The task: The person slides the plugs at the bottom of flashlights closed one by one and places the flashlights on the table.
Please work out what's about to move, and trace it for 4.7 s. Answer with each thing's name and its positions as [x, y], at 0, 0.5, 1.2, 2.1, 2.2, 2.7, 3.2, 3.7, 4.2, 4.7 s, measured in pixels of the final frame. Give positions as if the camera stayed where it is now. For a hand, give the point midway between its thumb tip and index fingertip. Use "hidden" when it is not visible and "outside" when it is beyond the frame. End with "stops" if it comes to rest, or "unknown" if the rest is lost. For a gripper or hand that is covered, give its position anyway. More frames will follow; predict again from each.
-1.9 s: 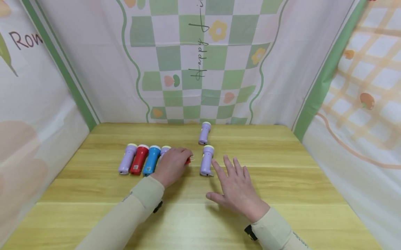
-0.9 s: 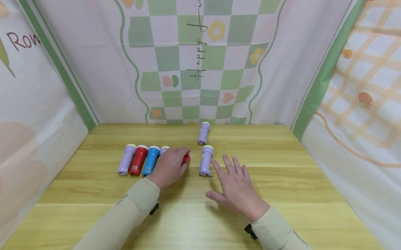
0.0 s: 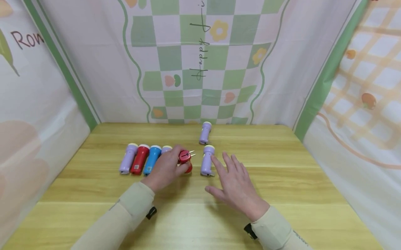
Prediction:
red flashlight: [186, 161] [188, 166] [192, 174] [198, 184] stops
left hand: [197, 159] [200, 159] [206, 163] [212, 170] [212, 171] [212, 172] stops
right hand: [217, 171] [216, 168] [215, 165] [213, 168] [213, 168] [209, 171] [207, 173] [208, 173] stops

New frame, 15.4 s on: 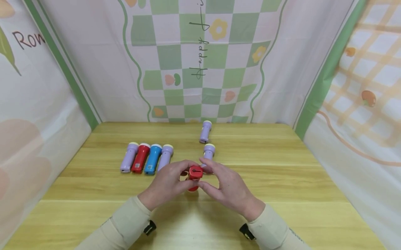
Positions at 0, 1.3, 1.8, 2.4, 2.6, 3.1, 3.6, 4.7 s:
red flashlight: [194, 178] [190, 170] [187, 165] [185, 160] [184, 159] [183, 157] [183, 158] [179, 159]
left hand: [208, 175] [203, 170] [205, 169] [203, 168] [201, 167] [199, 165] [199, 165] [195, 172]

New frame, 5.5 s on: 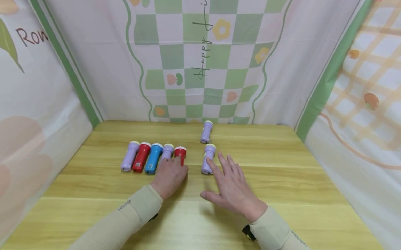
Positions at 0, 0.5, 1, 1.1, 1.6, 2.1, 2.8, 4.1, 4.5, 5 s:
left hand: [190, 174] [189, 174] [192, 171] [195, 169] [210, 164] [220, 166] [222, 172] [217, 170] [217, 167] [218, 166]

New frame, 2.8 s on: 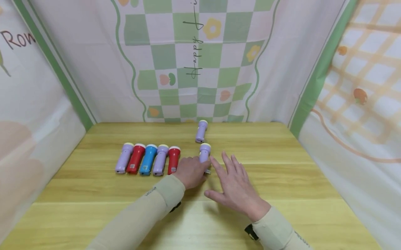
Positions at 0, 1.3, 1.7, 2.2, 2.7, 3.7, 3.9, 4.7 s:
purple flashlight: [204, 158] [201, 160] [200, 161] [199, 163] [198, 166] [197, 169] [196, 170] [196, 176]
left hand: [217, 171] [211, 169] [212, 166] [213, 165] [211, 166] stops

